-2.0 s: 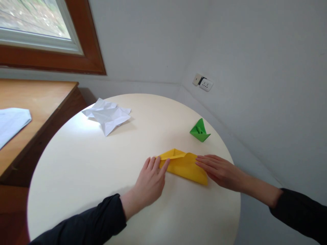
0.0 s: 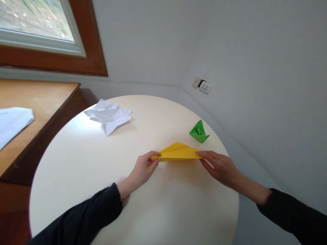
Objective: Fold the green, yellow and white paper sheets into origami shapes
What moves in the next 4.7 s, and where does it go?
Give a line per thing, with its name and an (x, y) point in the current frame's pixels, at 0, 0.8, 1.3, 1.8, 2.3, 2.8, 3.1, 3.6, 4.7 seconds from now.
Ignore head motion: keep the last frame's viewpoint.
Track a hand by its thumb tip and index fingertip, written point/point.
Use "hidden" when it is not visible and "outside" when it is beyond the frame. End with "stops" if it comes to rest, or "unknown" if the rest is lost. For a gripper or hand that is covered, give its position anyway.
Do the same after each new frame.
yellow paper sheet: (178, 152) (176, 161) (174, 160) (175, 134) (169, 143) (168, 144) (170, 143) (169, 145) (155, 136)
left hand: (159, 158)/(161, 157) (154, 155)/(155, 155) (156, 153)/(155, 148) (150, 157)/(161, 149) (155, 171)/(163, 163) (157, 165)/(162, 156) (155, 162)/(160, 150) (147, 158)/(155, 145) (142, 158)/(147, 158)
right hand: (202, 159)/(195, 154) (189, 166)/(180, 157) (184, 166)/(181, 152) (185, 179)/(175, 171) (178, 171)/(171, 159) (172, 166)/(169, 157) (168, 163)/(169, 151) (174, 169)/(166, 168) (168, 160)/(161, 157)

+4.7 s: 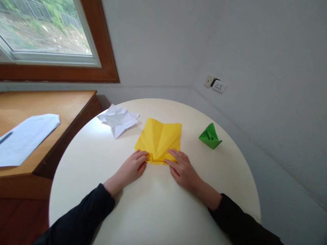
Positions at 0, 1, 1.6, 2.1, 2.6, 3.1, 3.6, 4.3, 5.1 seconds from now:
left hand: (145, 162)/(150, 162) (155, 174)/(160, 157) (146, 154)/(153, 152) (150, 153)/(146, 160) (148, 152)/(142, 161) (147, 152)/(142, 155) (146, 153)/(153, 148) (161, 164)/(161, 151) (155, 161)/(159, 152)
right hand: (173, 166)/(165, 162) (168, 166)/(160, 154) (170, 154)/(163, 151) (166, 155)/(168, 158) (169, 152)/(169, 142) (172, 151)/(168, 146) (166, 156)/(161, 150) (165, 162)/(162, 150) (168, 161)/(162, 150)

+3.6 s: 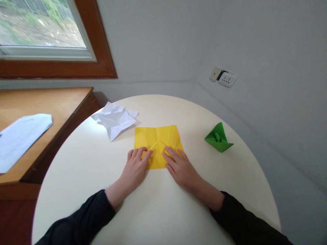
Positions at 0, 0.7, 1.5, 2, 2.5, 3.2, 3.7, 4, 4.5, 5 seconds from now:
left hand: (144, 159)/(152, 153) (161, 172)/(161, 156) (155, 168)/(160, 157) (154, 165)/(156, 155) (155, 163)/(156, 154) (159, 161)/(162, 162) (157, 170)/(163, 164) (161, 180)/(163, 162) (162, 181)/(166, 168) (163, 184)/(167, 169)
right hand: (168, 163)/(161, 154) (166, 169)/(162, 155) (170, 168)/(163, 155) (169, 167)/(163, 158) (169, 168)/(162, 159) (169, 165)/(163, 158) (175, 163)/(168, 164) (174, 161)/(171, 163) (175, 155)/(172, 145) (175, 155)/(171, 150)

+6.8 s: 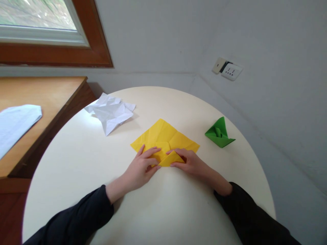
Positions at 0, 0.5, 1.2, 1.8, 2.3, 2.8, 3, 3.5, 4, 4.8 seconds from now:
yellow paper sheet: (164, 143) (163, 144) (163, 144) (162, 144) (163, 144) (163, 145) (163, 144) (169, 161) (168, 163) (173, 175)
left hand: (159, 166)/(158, 172) (160, 163)/(155, 169) (157, 163)/(166, 155) (162, 165)/(166, 154) (158, 163)/(166, 155) (155, 164)/(164, 156) (154, 163)/(161, 158) (155, 162)/(160, 157) (154, 163)/(160, 153) (157, 171)/(164, 163)
right hand: (171, 163)/(166, 156) (169, 154)/(166, 144) (169, 154)/(167, 146) (169, 161)/(168, 146) (180, 164)/(172, 146) (184, 148)/(178, 141) (181, 152)/(177, 144) (179, 150)/(177, 146) (179, 147)/(180, 149) (176, 163)/(187, 149)

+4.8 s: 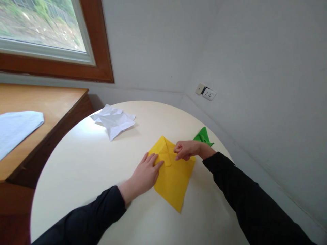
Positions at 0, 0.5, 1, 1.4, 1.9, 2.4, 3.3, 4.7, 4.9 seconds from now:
yellow paper sheet: (171, 171) (175, 176) stops
right hand: (174, 160)/(181, 149) (165, 145)/(164, 142) (168, 144)/(170, 141) (170, 147)/(172, 146) (170, 154)/(169, 150) (173, 153)/(172, 156) (174, 150)/(172, 152) (173, 150)/(165, 150) (172, 150)/(166, 150)

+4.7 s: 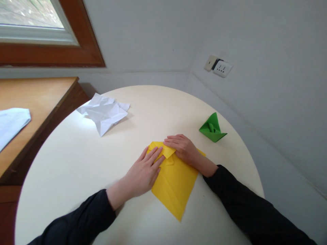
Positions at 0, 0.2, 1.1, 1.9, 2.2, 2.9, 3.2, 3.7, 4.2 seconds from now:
left hand: (161, 169)/(165, 158) (160, 169)/(165, 158) (160, 169)/(167, 157) (162, 169)/(169, 156) (163, 169)/(169, 154) (163, 169)/(167, 156) (161, 169)/(161, 155) (162, 168)/(160, 151) (162, 167)/(159, 154)
right hand: (172, 145)/(163, 144) (171, 144)/(163, 144) (174, 149)/(164, 144) (175, 151)/(164, 144) (174, 151)/(163, 143) (172, 152)/(162, 142) (171, 151)/(162, 142) (167, 151)/(159, 146) (164, 150)/(158, 145)

